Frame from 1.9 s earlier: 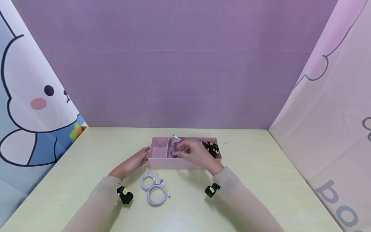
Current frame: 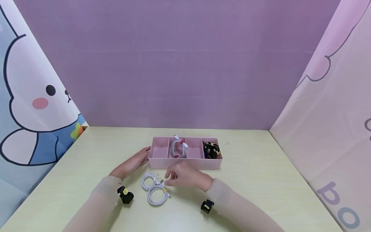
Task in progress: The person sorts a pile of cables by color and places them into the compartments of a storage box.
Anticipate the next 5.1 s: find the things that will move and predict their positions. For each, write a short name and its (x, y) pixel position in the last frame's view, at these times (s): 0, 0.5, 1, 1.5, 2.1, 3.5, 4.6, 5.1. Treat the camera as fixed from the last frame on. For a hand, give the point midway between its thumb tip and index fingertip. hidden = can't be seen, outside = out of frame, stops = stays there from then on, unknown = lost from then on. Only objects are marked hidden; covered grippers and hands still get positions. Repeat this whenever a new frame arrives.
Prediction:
coiled white cable with yellow tie: (158, 195) (158, 195) (157, 195) (157, 196) (161, 196) (166, 184) (169, 175) (171, 170)
right hand: (165, 182) (163, 187) (165, 192) (164, 193) (165, 189) (167, 176) (170, 168) (173, 164)

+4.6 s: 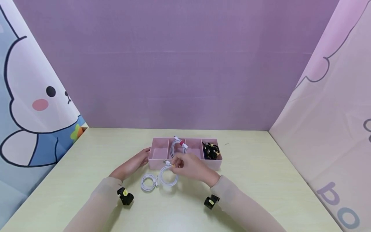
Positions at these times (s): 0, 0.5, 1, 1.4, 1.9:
coiled white cable with yellow tie: (169, 176) (171, 171) (174, 165) (174, 161) (175, 157)
right hand: (170, 169) (173, 165) (177, 158) (177, 155) (177, 151)

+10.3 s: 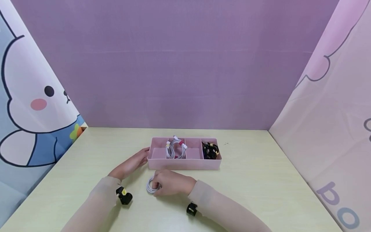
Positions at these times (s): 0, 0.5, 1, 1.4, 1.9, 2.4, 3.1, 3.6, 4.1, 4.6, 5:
small coiled white cable: (152, 185) (151, 183) (152, 178) (153, 176) (152, 174) (153, 171) (157, 167) (161, 162) (165, 158) (169, 152) (172, 149)
right hand: (154, 194) (151, 190) (152, 185) (152, 180) (153, 177) (155, 173) (159, 168) (162, 163) (166, 158) (171, 153) (174, 149)

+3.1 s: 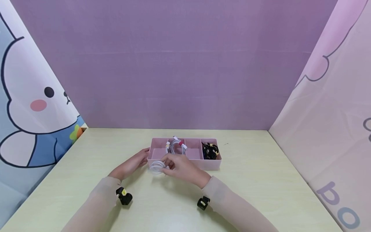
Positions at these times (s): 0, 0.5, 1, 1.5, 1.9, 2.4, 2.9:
small coiled white cable: (157, 167) (161, 163) (165, 159) (169, 153) (172, 150) (177, 146) hidden
right hand: (159, 168) (162, 163) (166, 158) (170, 153) (174, 149) (177, 146) unknown

